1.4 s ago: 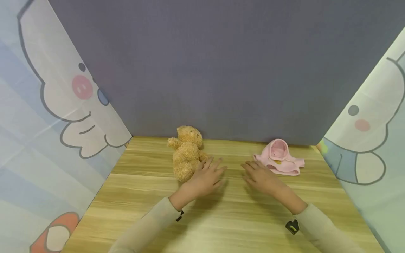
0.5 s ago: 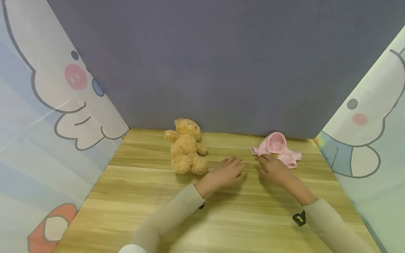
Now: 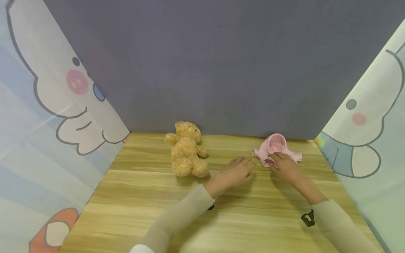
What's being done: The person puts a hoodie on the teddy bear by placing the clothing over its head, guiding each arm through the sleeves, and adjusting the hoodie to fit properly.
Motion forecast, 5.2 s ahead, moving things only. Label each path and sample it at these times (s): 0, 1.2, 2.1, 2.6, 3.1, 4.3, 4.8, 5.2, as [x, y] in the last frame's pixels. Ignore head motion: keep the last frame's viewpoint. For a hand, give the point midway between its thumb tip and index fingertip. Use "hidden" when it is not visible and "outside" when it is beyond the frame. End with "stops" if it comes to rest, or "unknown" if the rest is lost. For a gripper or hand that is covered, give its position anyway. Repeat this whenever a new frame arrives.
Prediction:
small pink hoodie: [276, 150] [276, 150] [275, 152] [274, 151] [274, 151] [273, 150] [272, 145] [264, 142]
left hand: [256, 173] [268, 160] [267, 159] [264, 163] [264, 162] [264, 163] [256, 155] [249, 145]
right hand: [272, 162] [287, 160] [289, 164] [288, 168] [285, 161] [287, 161] [290, 152] [280, 144]

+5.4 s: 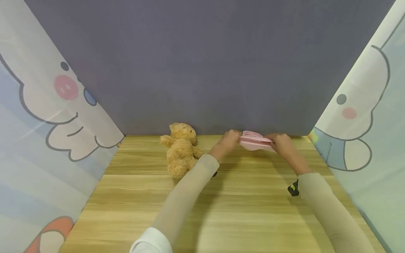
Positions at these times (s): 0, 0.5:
small pink hoodie: [255, 141] [240, 140]
left hand: [240, 140] [226, 133]
right hand: [269, 139] [252, 137]

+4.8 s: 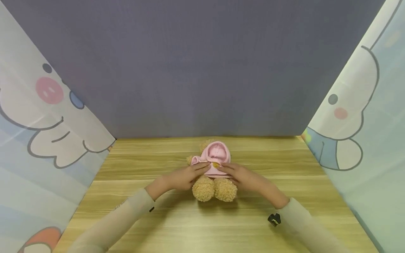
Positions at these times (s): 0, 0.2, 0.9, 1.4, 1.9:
small pink hoodie: [214, 160] [215, 159] [215, 158] [216, 141] [216, 127]
left hand: [202, 176] [208, 173] [209, 164] [204, 134] [208, 127]
right hand: [225, 176] [221, 174] [221, 166] [224, 137] [225, 126]

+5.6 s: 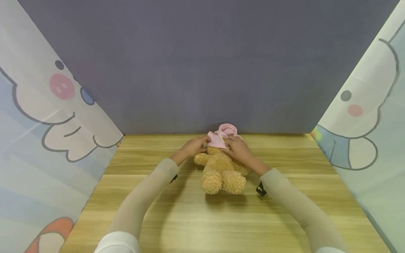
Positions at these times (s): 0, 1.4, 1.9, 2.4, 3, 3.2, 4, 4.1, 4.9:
tan teddy bear: [221, 164] [228, 163] [225, 165] [221, 165] [217, 164] [214, 160] stops
left hand: [209, 148] [213, 149] [230, 144] [229, 147] [223, 145] [219, 143] [219, 145] [219, 145] [214, 141]
right hand: [225, 151] [235, 145] [231, 149] [229, 155] [231, 150] [233, 152] [228, 147] [228, 148] [223, 145]

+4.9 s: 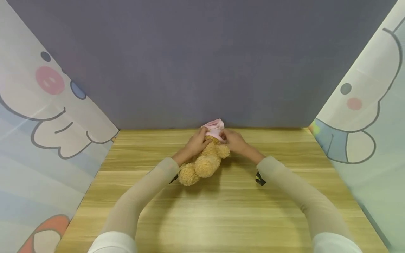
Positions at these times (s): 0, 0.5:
right hand: [219, 141] [214, 147]

